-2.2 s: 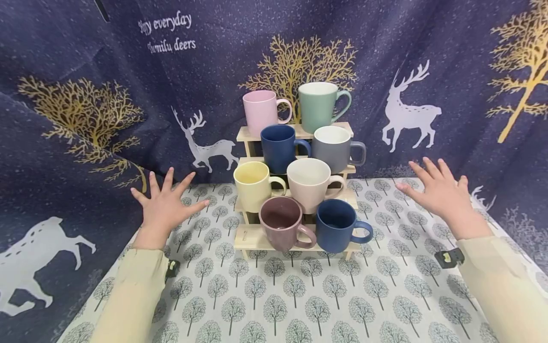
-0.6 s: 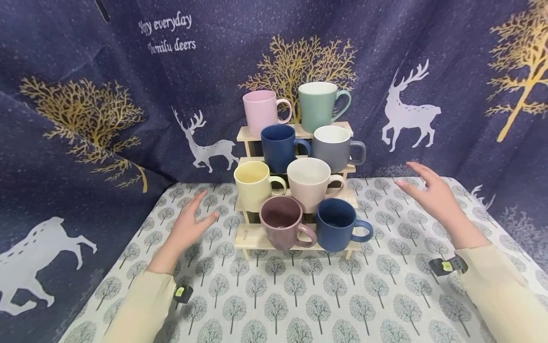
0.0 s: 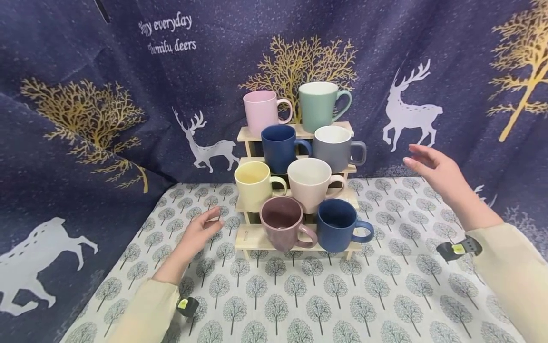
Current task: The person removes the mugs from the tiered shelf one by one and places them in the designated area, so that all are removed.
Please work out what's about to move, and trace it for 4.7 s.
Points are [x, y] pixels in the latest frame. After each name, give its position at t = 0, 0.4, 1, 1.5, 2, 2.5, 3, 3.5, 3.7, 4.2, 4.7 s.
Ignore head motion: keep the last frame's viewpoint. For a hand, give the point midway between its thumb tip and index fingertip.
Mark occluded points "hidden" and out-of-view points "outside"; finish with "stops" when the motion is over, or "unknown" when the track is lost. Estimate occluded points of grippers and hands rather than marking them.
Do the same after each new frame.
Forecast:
left hand: [219, 214] [224, 221] [233, 229] [236, 234] [237, 237] stops
right hand: [409, 150] [405, 142] [395, 124] [393, 104] [381, 93] [368, 93] [360, 90] [349, 89] [345, 90] [339, 94] [340, 95]

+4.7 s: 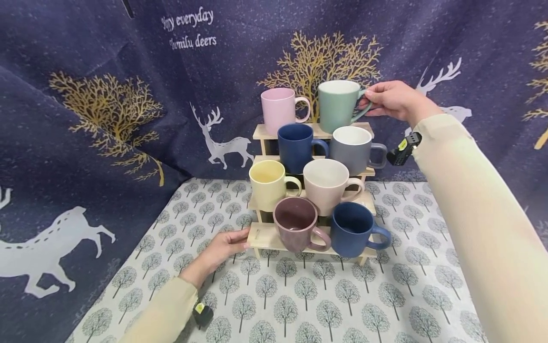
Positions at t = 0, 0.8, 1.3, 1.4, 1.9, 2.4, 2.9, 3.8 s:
green mug: [338, 105] [338, 104] [342, 98] [342, 99] [343, 92] [351, 84] [364, 84] [398, 92]
right hand: [362, 94] [363, 92] [367, 87] [367, 86] [371, 80] [380, 72] [397, 73] [435, 83]

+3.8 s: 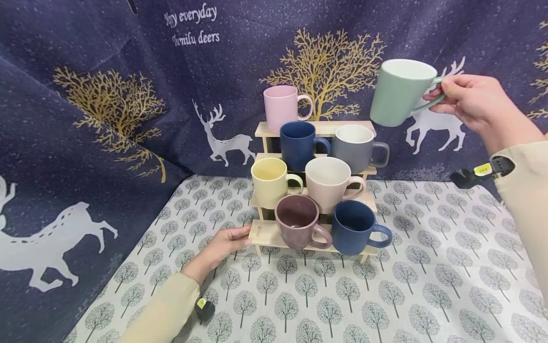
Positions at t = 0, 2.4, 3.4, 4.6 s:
green mug: [402, 91] hidden [465, 177] [459, 183]

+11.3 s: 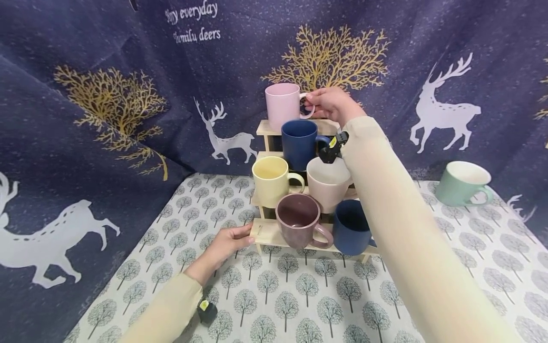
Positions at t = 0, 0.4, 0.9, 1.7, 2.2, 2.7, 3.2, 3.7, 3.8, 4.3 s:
bright pink mug: [283, 106] [283, 106] [283, 102] [293, 90] [306, 72] [336, 58] [367, 65] [388, 76] [393, 78] [420, 90]
right hand: [304, 96] [304, 97] [305, 94] [317, 82] [333, 62] [368, 48] [405, 54] [427, 66] [434, 68] [463, 84]

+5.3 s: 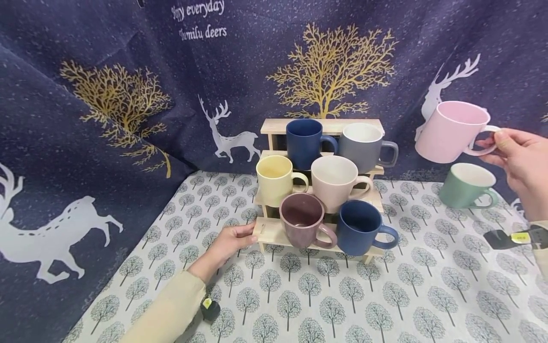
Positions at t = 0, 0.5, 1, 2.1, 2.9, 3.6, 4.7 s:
bright pink mug: [444, 129] [449, 146] [439, 160] [427, 176] [423, 181] [426, 184] [427, 184]

